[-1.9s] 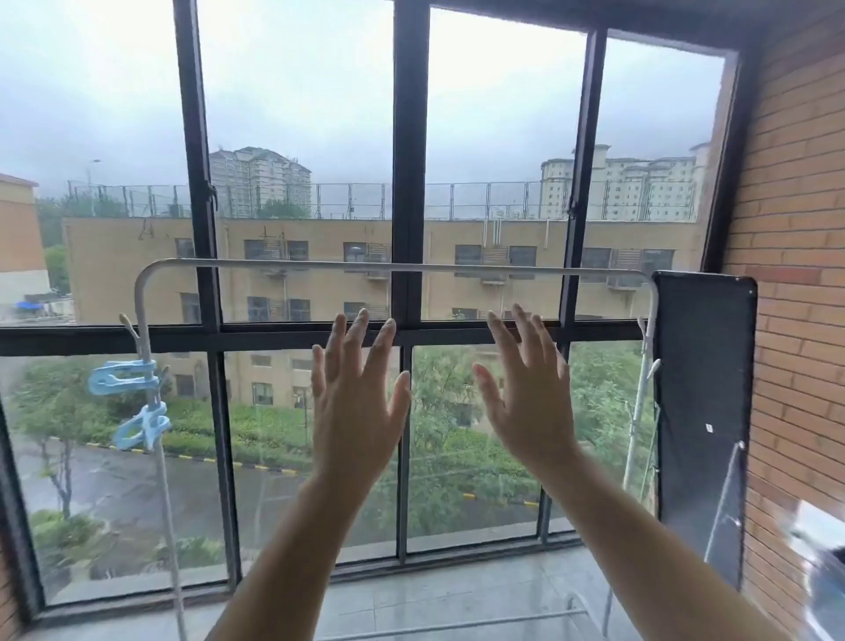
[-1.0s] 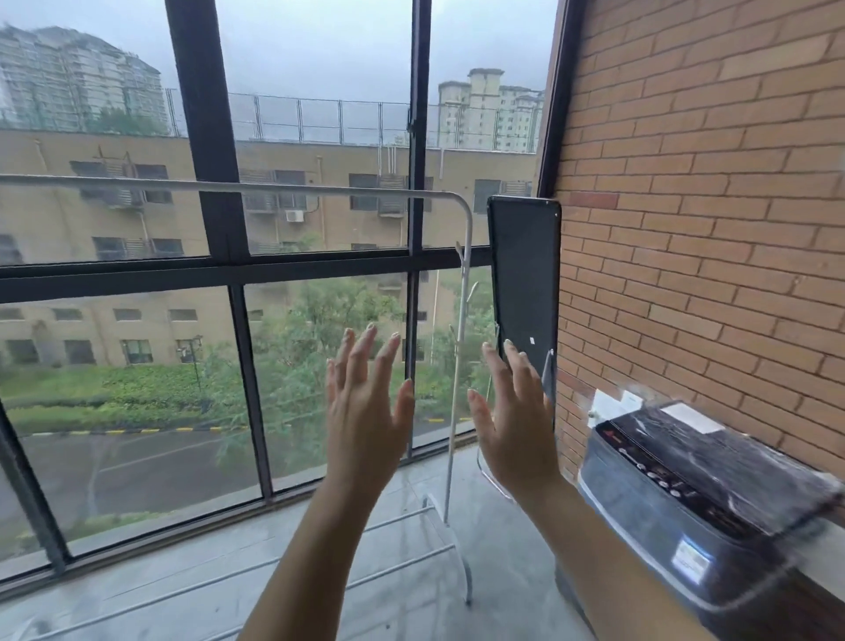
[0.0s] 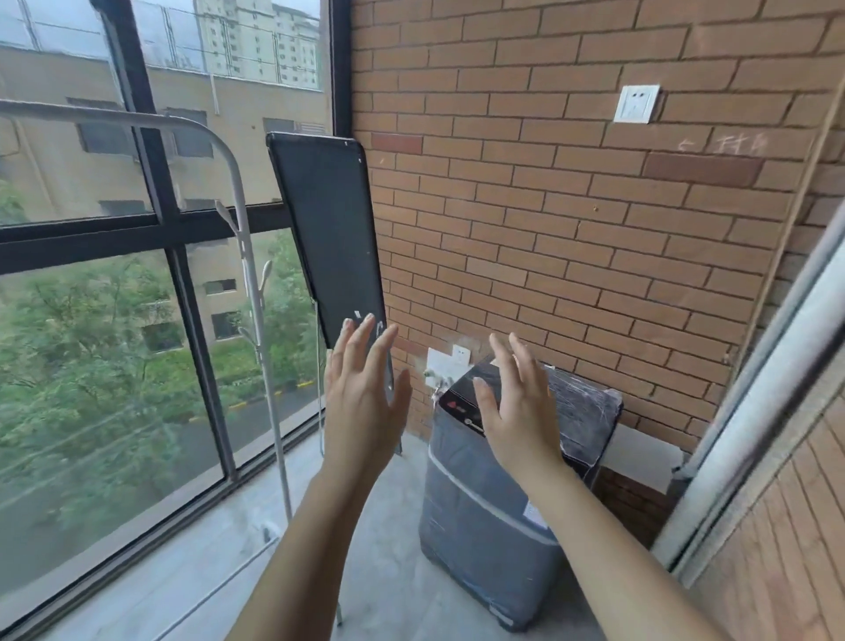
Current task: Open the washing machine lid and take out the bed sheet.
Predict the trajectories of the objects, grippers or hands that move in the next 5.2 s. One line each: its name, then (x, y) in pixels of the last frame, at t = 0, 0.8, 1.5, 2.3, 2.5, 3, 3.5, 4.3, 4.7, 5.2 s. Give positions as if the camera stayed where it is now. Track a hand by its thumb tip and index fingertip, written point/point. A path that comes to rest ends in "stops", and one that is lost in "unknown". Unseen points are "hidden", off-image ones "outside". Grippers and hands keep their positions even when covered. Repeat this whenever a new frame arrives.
dark translucent washing machine lid: (565, 407) (565, 407) (565, 407) (536, 397) (537, 389) (556, 351) (572, 336) stops
pale floral bed sheet: hidden hidden hidden hidden hidden (527, 422) (527, 422) (527, 422) (527, 422) (524, 440)
left hand: (400, 367)/(391, 329) (496, 329)/(493, 312) (505, 369)/(506, 355) (501, 400)/(511, 396) (507, 399)/(514, 388) (539, 324)/(541, 318) (554, 299)/(562, 284) (554, 304)/(565, 281) (529, 368)/(537, 355) (508, 439)/(529, 414)
right hand: (480, 375)/(493, 337) (550, 350)/(562, 326) (544, 380)/(550, 367) (523, 401)/(526, 408) (530, 382)/(531, 393) (556, 327)/(560, 313) (583, 312)/(586, 287) (591, 319)/(588, 294) (559, 390)/(562, 369) (524, 455)/(530, 431)

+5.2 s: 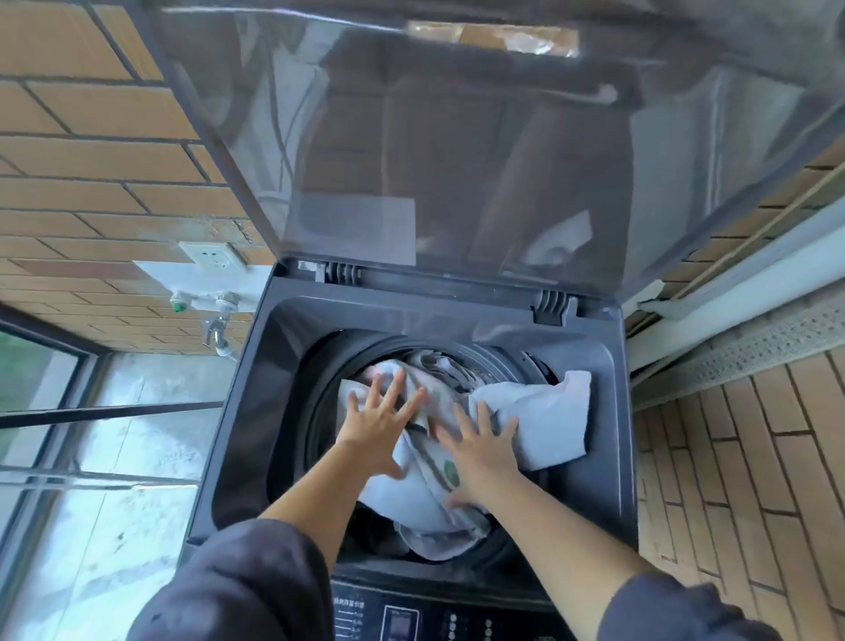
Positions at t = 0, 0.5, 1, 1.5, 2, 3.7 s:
pale floral bed sheet: (433, 456) (426, 443) (432, 446) (391, 420) (253, 335) hidden
left hand: (401, 473)/(421, 384) (391, 437)/(396, 416) (385, 440)/(408, 373) (265, 178)/(223, 149) unknown
right hand: (446, 500)/(435, 419) (460, 457)/(442, 441) (432, 421)/(420, 419) (438, 457)/(445, 208) (403, 54)/(426, 60) unknown

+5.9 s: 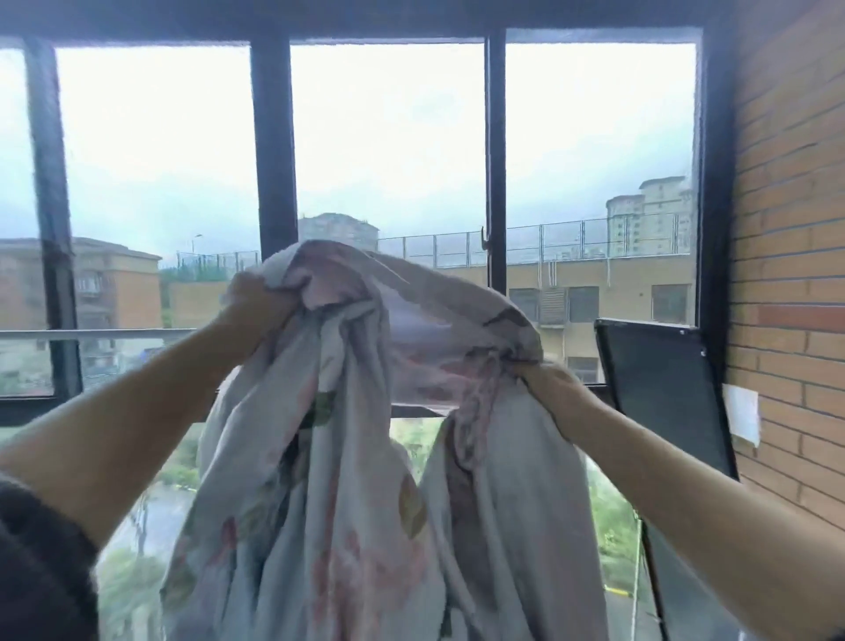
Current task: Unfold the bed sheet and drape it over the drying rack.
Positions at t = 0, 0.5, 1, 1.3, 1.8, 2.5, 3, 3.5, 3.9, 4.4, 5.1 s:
pale floral bed sheet: (383, 456) (390, 392) (395, 338) (391, 295) (396, 360) (400, 402) (396, 396) (419, 405) (389, 424) (330, 449) (330, 449)

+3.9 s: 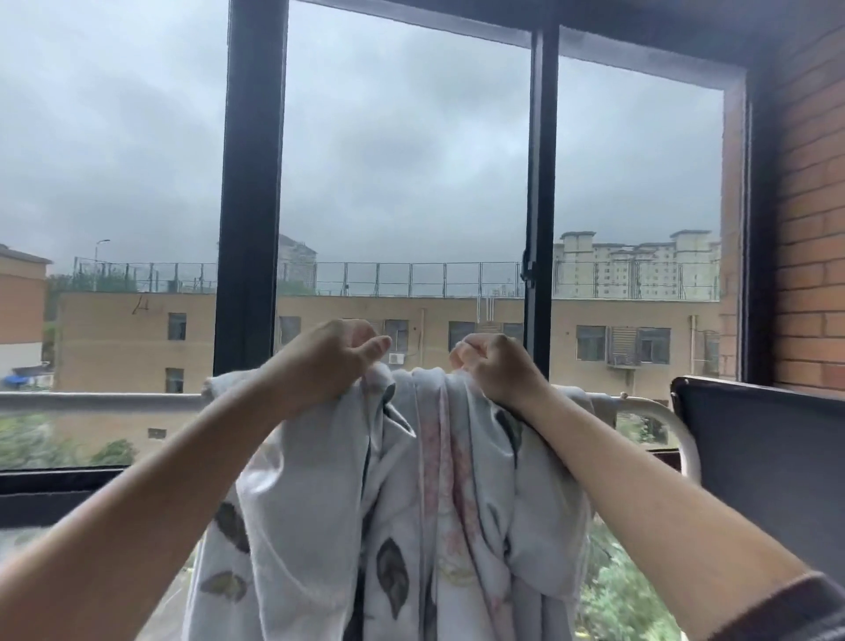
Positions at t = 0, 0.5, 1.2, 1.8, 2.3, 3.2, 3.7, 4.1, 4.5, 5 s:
pale floral bed sheet: (396, 515) (310, 560) (310, 560) (310, 560) (310, 560) (310, 560) (310, 560) (389, 593) (378, 532) (401, 519)
left hand: (387, 340)/(382, 360) (766, 547)/(759, 521) unknown
right hand: (460, 344)/(454, 368) (824, 550)/(774, 511) unknown

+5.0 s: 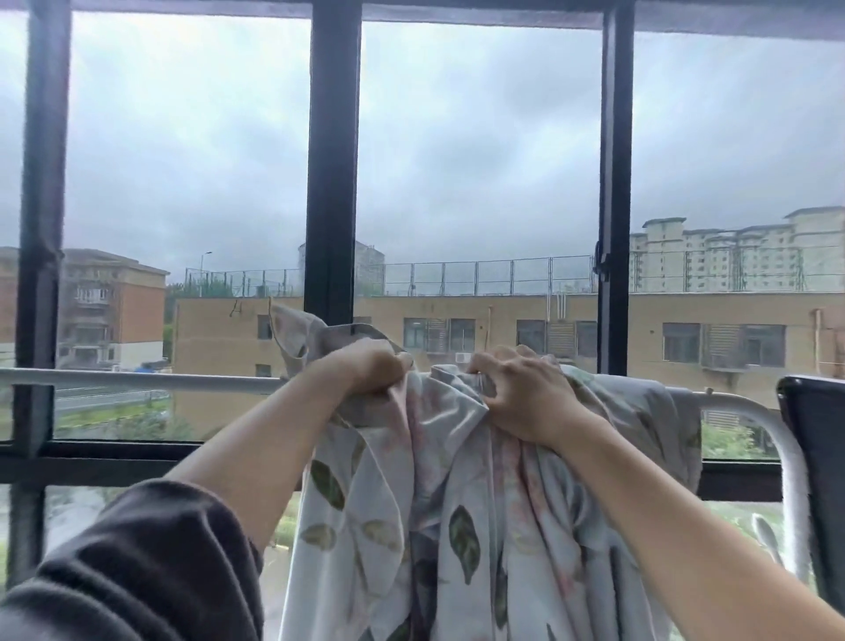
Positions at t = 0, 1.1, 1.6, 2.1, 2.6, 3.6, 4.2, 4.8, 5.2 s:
pale floral bed sheet: (469, 509) (467, 522) (477, 529) (482, 507) (470, 510) (456, 507) (449, 509) (445, 515) (451, 520)
left hand: (410, 358)/(388, 374) (355, 357)/(370, 368) (355, 355)/(355, 371) (489, 354)/(479, 371) (483, 356)/(468, 384) (477, 361)/(465, 388) (481, 368)/(466, 391) (482, 364)/(468, 388) (483, 365)/(473, 390)
right hand: (456, 382)/(468, 378) (474, 367)/(465, 382) (476, 371)/(487, 367) (551, 366)/(548, 392) (601, 363)/(605, 385) (692, 377)/(676, 409) (700, 391)/(688, 392) (730, 336)/(731, 356) (697, 387)/(702, 398)

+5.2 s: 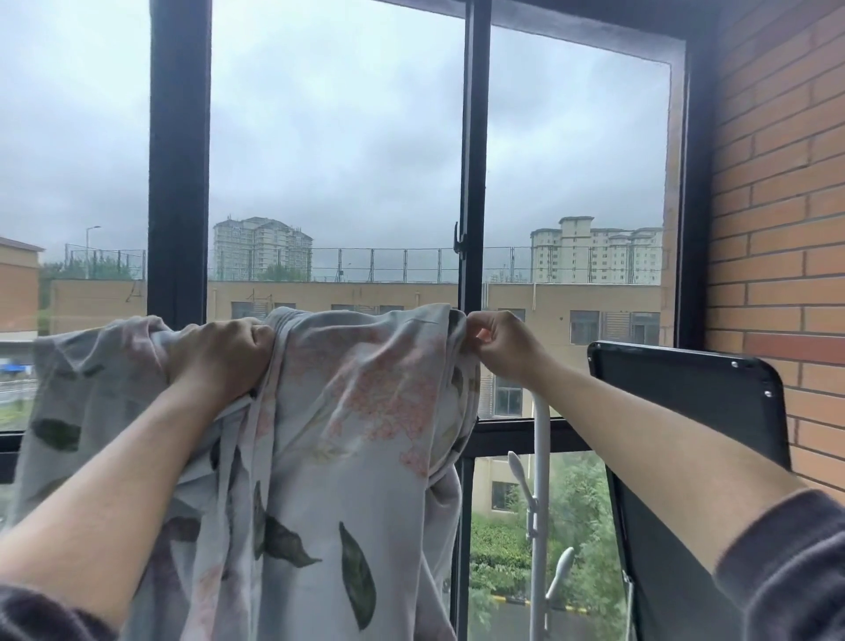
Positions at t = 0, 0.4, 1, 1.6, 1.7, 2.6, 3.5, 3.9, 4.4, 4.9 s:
pale floral bed sheet: (257, 482) (285, 474) (273, 463) (289, 463) (282, 464) (218, 468) (194, 450) (206, 440) (186, 442) (199, 436)
left hand: (257, 323)/(254, 348) (265, 321)/(259, 339) (245, 316)/(247, 343) (227, 338)/(234, 340) (198, 368)/(214, 343) (97, 317)/(86, 338) (147, 334)/(121, 352) (79, 311)/(59, 334) (152, 310)/(113, 331) (151, 297)/(181, 320)
right hand: (457, 340)/(451, 347) (492, 339)/(496, 357) (312, 320)/(316, 329) (254, 332)/(279, 351) (242, 332)/(270, 354) (209, 263)/(188, 279) (235, 286)/(214, 296) (217, 296)/(209, 305) (212, 324)/(219, 341) (287, 276)/(294, 284)

